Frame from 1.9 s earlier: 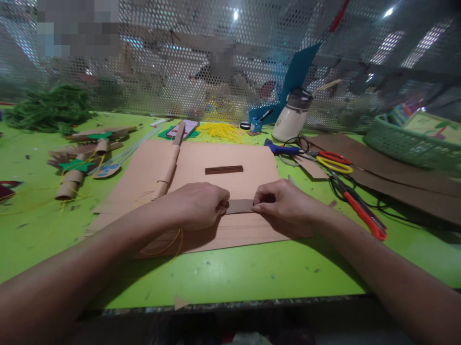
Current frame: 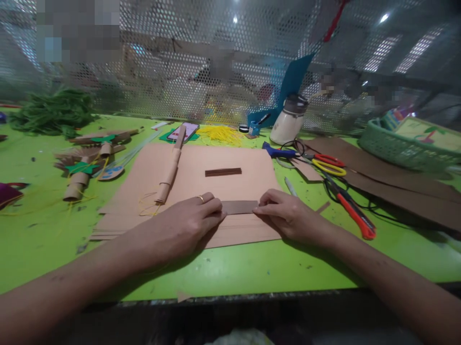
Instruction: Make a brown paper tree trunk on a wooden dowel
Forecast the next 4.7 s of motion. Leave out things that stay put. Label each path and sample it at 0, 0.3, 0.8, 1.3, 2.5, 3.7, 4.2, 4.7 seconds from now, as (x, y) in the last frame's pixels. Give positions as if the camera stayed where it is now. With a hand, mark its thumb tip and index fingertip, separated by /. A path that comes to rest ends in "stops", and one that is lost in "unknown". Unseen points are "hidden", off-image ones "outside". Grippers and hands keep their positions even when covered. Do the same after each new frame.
left hand: (218, 223)/(222, 226) (216, 220)/(216, 229) (213, 221)/(215, 230) (232, 205)/(229, 214) (238, 206)/(235, 212) (227, 205)/(226, 212) (234, 213)/(228, 220) (242, 203)/(227, 219)
right hand: (260, 215)/(252, 217) (263, 216)/(255, 218) (260, 209)/(259, 216) (252, 210)/(253, 217) (249, 206)/(247, 212) (258, 211)/(254, 214) (259, 212)/(258, 218) (259, 206)/(250, 208)

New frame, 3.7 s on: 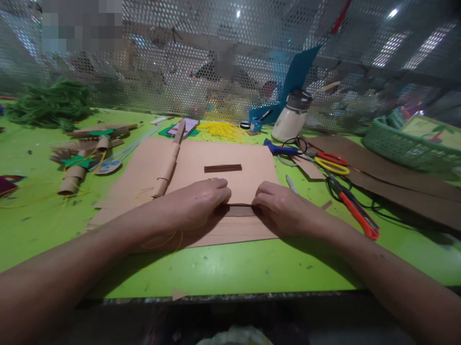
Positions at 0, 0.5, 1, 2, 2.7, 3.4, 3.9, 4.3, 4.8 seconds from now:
brown paper strip: (240, 206) (243, 207) (243, 198) (243, 210) (239, 213) (240, 214) (242, 205) (240, 192) (241, 202)
left hand: (226, 203)/(225, 209) (233, 211)/(227, 217) (242, 200)/(226, 216) (238, 207)/(229, 214) (226, 211)/(226, 216) (232, 207)/(228, 220) (230, 203)/(230, 207) (221, 193)/(220, 202) (228, 204)/(223, 212)
right hand: (258, 209)/(254, 212) (258, 210)/(258, 216) (259, 204)/(249, 206) (250, 208)/(247, 213) (250, 211)/(249, 217) (250, 214)/(247, 219) (256, 205)/(254, 209) (259, 194)/(254, 200) (256, 205)/(249, 210)

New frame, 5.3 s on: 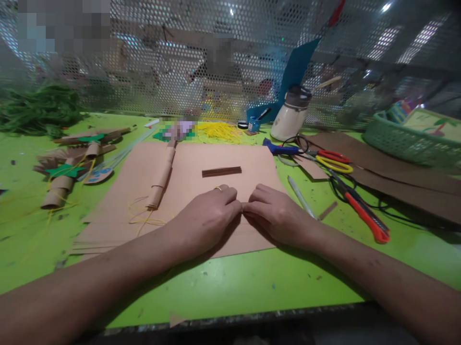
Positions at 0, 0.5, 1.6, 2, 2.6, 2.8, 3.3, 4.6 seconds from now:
left hand: (239, 213)/(234, 217) (234, 207)/(232, 215) (230, 205)/(228, 214) (231, 205)/(229, 213) (225, 213)/(219, 223) (229, 213)/(224, 222) (226, 216)/(241, 212) (234, 211)/(230, 218)
right hand: (249, 212)/(244, 215) (250, 209)/(247, 214) (255, 207)/(254, 211) (256, 208)/(255, 212) (255, 209)/(255, 216) (253, 207)/(255, 217) (248, 215)/(231, 213) (253, 212)/(254, 220)

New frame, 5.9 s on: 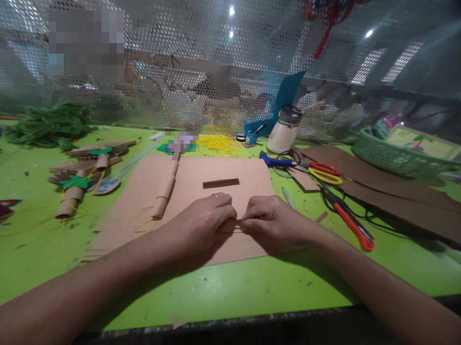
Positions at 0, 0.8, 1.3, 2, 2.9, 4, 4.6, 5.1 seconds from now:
left hand: (233, 224)/(228, 233) (235, 218)/(233, 224) (241, 221)/(235, 228) (234, 222)/(227, 231) (225, 222)/(219, 228) (237, 223)/(231, 227) (238, 221)/(231, 228) (242, 224)/(238, 232)
right hand: (244, 225)/(246, 233) (244, 218)/(241, 224) (247, 223)/(250, 231) (255, 222)/(258, 232) (257, 229)/(261, 233) (253, 221)/(249, 224) (246, 224)/(246, 228) (246, 225)/(246, 230)

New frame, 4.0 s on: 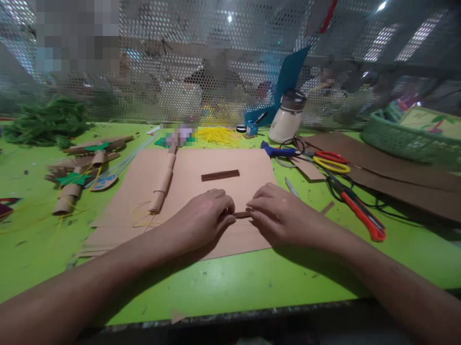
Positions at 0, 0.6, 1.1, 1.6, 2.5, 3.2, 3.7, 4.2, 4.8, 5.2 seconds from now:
brown paper strip: (242, 215) (242, 216) (242, 217) (243, 214) (244, 207) (240, 189) (234, 201) (245, 213) stops
left hand: (236, 216)/(230, 220) (237, 213)/(230, 220) (242, 216)/(238, 224) (236, 215)/(231, 227) (231, 207)/(234, 211) (229, 189)/(228, 194) (238, 204)/(232, 219) (243, 213)/(236, 225) (243, 210)/(241, 214) (241, 209)/(236, 218)
right hand: (254, 213)/(249, 216) (246, 216)/(246, 220) (245, 217)/(246, 222) (254, 212)/(255, 219) (262, 210)/(262, 215) (260, 200)/(258, 206) (242, 216)/(241, 210) (251, 213)/(249, 217) (248, 211)/(244, 217) (252, 214)/(253, 222)

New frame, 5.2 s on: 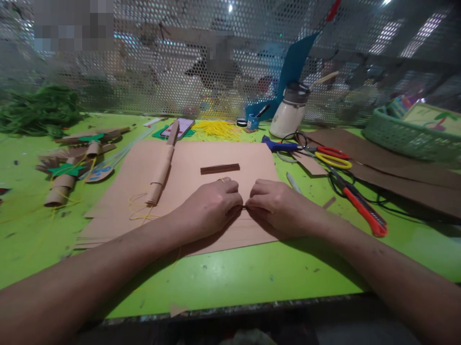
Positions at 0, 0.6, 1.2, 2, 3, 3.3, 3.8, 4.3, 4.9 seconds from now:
brown paper strip: (244, 207) (244, 205) (244, 205) (242, 202) (245, 204) (244, 203) (240, 204) (248, 204) (235, 199)
left hand: (241, 203)/(236, 213) (232, 205)/(223, 212) (234, 206)/(228, 210) (228, 200)/(225, 204) (232, 210)/(229, 215) (231, 211)/(231, 213) (233, 213)/(232, 212) (224, 216)/(223, 219) (222, 198)/(218, 212)
right hand: (251, 208)/(253, 216) (262, 209)/(262, 215) (260, 207)/(262, 215) (263, 208)/(265, 214) (262, 209)/(265, 216) (265, 212)/(256, 209) (257, 217)/(248, 209) (275, 219)/(270, 216) (251, 196)/(252, 198)

